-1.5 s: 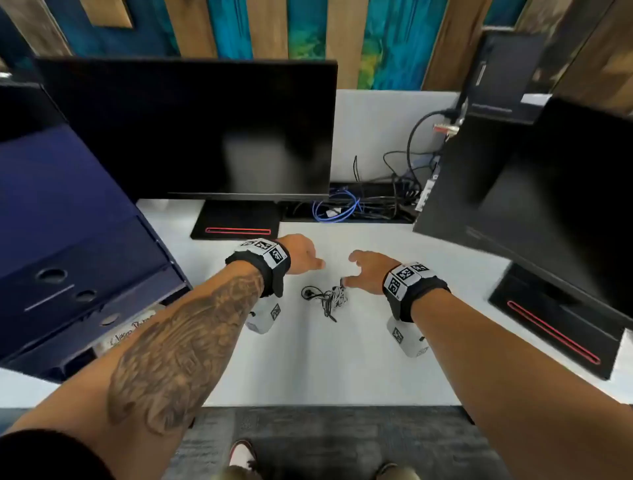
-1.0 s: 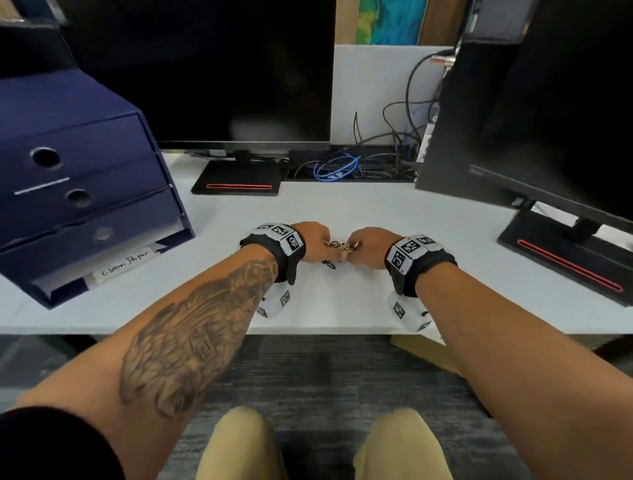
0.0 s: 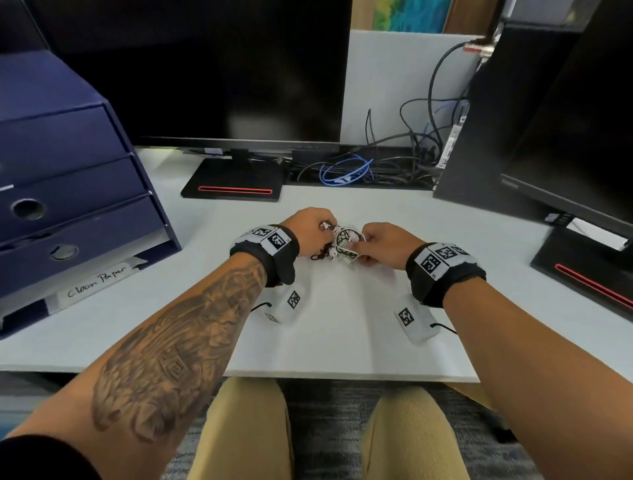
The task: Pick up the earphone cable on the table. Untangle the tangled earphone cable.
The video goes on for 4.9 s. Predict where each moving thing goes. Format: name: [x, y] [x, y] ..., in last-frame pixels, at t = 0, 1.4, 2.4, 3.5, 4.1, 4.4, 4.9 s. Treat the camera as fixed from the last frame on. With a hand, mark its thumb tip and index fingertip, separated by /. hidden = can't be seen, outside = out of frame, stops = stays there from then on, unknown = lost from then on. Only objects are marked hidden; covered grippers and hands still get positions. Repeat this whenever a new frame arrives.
tangled black and white earphones: [342, 243] [355, 255] [351, 269] [348, 268] [343, 251] [340, 245] [345, 248]
left hand: [332, 230]/[333, 225] [341, 240]/[345, 239] [353, 267]/[352, 259] [349, 253]/[348, 256] [331, 245]/[336, 231] [330, 241]/[330, 228] [336, 254]/[336, 233]
right hand: [345, 245]/[363, 249] [366, 249]/[367, 251] [364, 267]/[364, 257] [364, 264]/[368, 265] [373, 254]/[378, 255] [371, 260]/[368, 254] [366, 260]/[370, 253]

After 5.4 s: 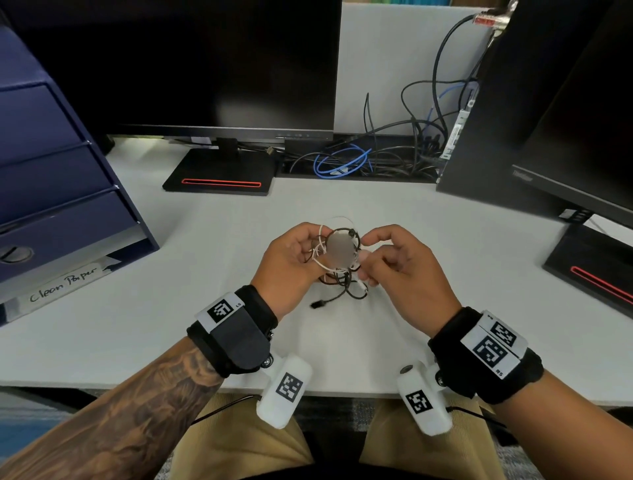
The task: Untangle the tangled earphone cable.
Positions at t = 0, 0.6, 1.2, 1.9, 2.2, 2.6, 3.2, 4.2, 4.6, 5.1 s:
tangled black and white earphones: [339, 257] [336, 256] [335, 251] [329, 240] [332, 242] [343, 247] [352, 258] [344, 263] stops
left hand: [337, 261]/[334, 237] [327, 250]/[332, 240] [317, 238]/[324, 231] [305, 233]/[312, 232] [313, 240]/[316, 238] [320, 246]/[331, 238] [337, 232]/[339, 225] [325, 254]/[337, 238] [335, 254]/[344, 241] [323, 252]/[334, 244]
right hand: [361, 254]/[362, 249] [392, 242]/[391, 231] [368, 242]/[372, 246] [386, 240]/[383, 252] [401, 227]/[398, 237] [380, 229]/[374, 226] [355, 261]/[362, 235] [385, 235]/[380, 242] [359, 251]/[351, 239] [374, 236]/[375, 236]

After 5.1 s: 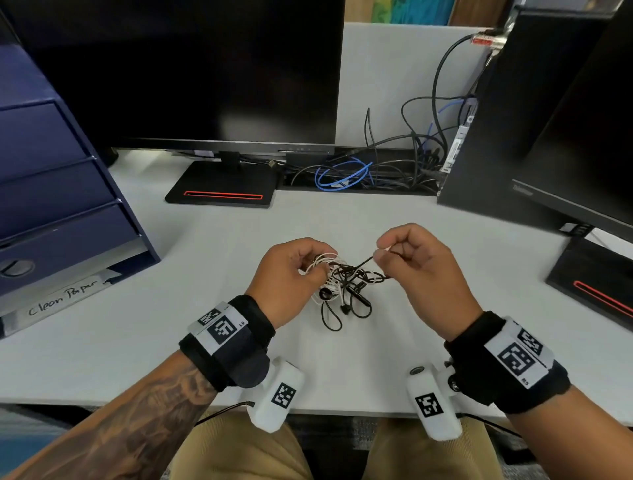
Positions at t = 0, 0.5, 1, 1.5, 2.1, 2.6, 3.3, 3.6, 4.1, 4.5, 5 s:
tangled black and white earphones: [343, 282] [342, 276] [343, 278] [349, 284] [337, 272] [331, 265] [347, 266] [340, 260] [350, 270] [348, 263] [346, 260]
left hand: [324, 266]/[336, 258] [318, 264]/[330, 256] [329, 262]/[341, 255] [328, 266]/[343, 261] [315, 258]/[331, 251] [308, 253]/[323, 248] [321, 245]/[338, 238] [316, 242]/[331, 234] [339, 240]/[343, 239] [333, 256]/[340, 241] [331, 249]/[337, 238]
right hand: [375, 251]/[377, 251] [412, 227]/[402, 237] [356, 279]/[350, 267] [401, 233]/[389, 227] [404, 235]/[400, 247] [433, 218]/[426, 230] [390, 248]/[387, 231] [359, 263]/[357, 264] [357, 267]/[362, 250] [369, 264]/[366, 244] [359, 259]/[358, 249]

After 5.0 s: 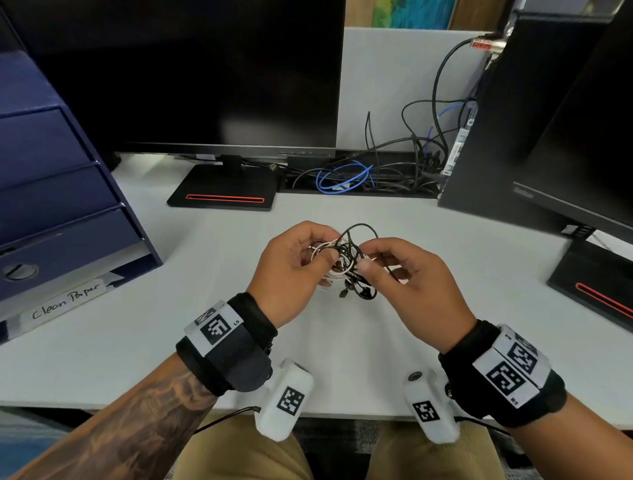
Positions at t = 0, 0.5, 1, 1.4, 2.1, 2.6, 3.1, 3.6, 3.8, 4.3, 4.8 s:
tangled black and white earphones: [347, 263] [346, 264] [334, 258] [332, 246] [341, 264] [343, 270] [335, 267] [339, 256] [347, 259] [346, 252] [350, 258]
left hand: [332, 252]/[339, 242] [330, 253]/[335, 244] [312, 246]/[317, 247] [302, 237]/[307, 238] [318, 246]/[322, 248] [362, 273]/[360, 237] [331, 269]/[343, 251] [319, 252]/[324, 243] [327, 256]/[332, 248] [328, 251]/[332, 242] [338, 250]/[345, 244]
right hand: [361, 262]/[360, 252] [373, 259]/[368, 256] [412, 226]/[406, 230] [421, 218]/[416, 227] [366, 264]/[360, 261] [361, 273]/[356, 271] [386, 248]/[385, 256] [417, 228]/[412, 238] [399, 239]/[395, 231] [361, 271]/[365, 246] [363, 274]/[353, 248]

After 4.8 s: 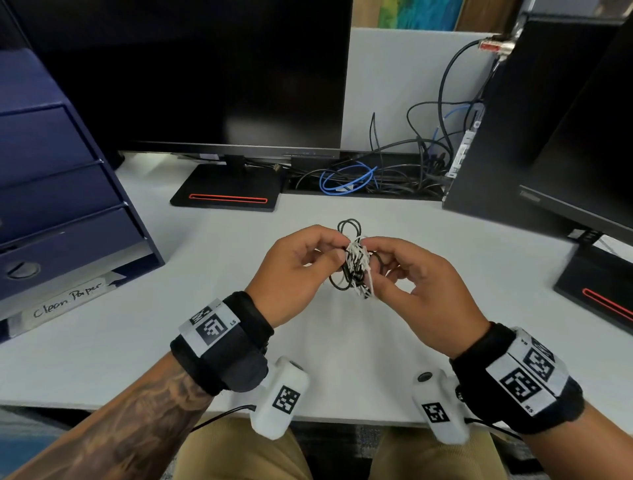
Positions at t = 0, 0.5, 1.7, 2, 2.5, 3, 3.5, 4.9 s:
tangled black and white earphones: [354, 260] [357, 268] [366, 286] [367, 282] [382, 269] [359, 270] [359, 268] [361, 280]
left hand: [342, 253]/[349, 246] [335, 255]/[357, 244] [346, 270]/[372, 259] [342, 259]/[354, 258] [377, 273]/[372, 259] [345, 262]/[357, 256] [361, 265]/[356, 240] [344, 261]/[355, 256]
right hand: [368, 277]/[358, 250] [363, 278]/[382, 280] [379, 281]/[375, 280] [373, 281]/[368, 274] [387, 266]/[375, 256] [375, 266]/[369, 227] [375, 258]/[374, 266] [364, 277]/[366, 270]

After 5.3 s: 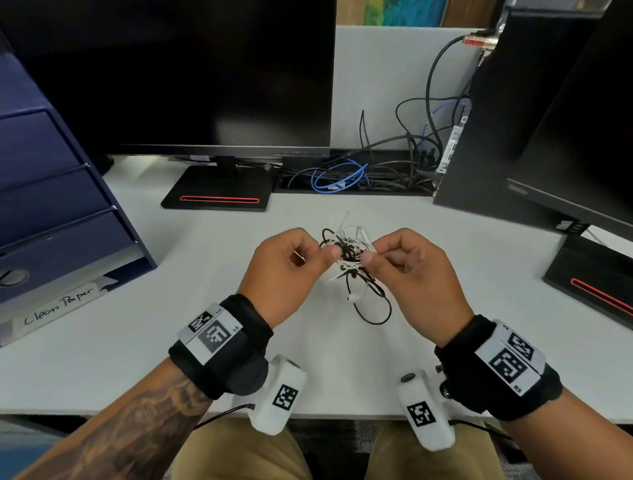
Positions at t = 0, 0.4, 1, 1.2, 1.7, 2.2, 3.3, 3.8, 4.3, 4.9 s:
tangled black and white earphones: [350, 257] [350, 255] [355, 254] [354, 257] [355, 254] [345, 254] [331, 240] [322, 237] [314, 221] [332, 230]
left hand: [335, 246]/[317, 259] [337, 253]/[329, 263] [334, 249]/[333, 262] [333, 249]/[336, 257] [349, 268]/[342, 238] [332, 260]/[335, 250] [312, 242]/[319, 232] [308, 234]/[314, 223] [288, 218]/[290, 210] [313, 232]/[314, 223]
right hand: [364, 255]/[372, 257] [366, 255]/[362, 263] [369, 252]/[383, 242] [378, 246]/[379, 234] [361, 273]/[362, 234] [363, 261]/[367, 237] [366, 258]/[366, 257] [375, 249]/[376, 246] [415, 225]/[411, 227] [354, 264]/[358, 261]

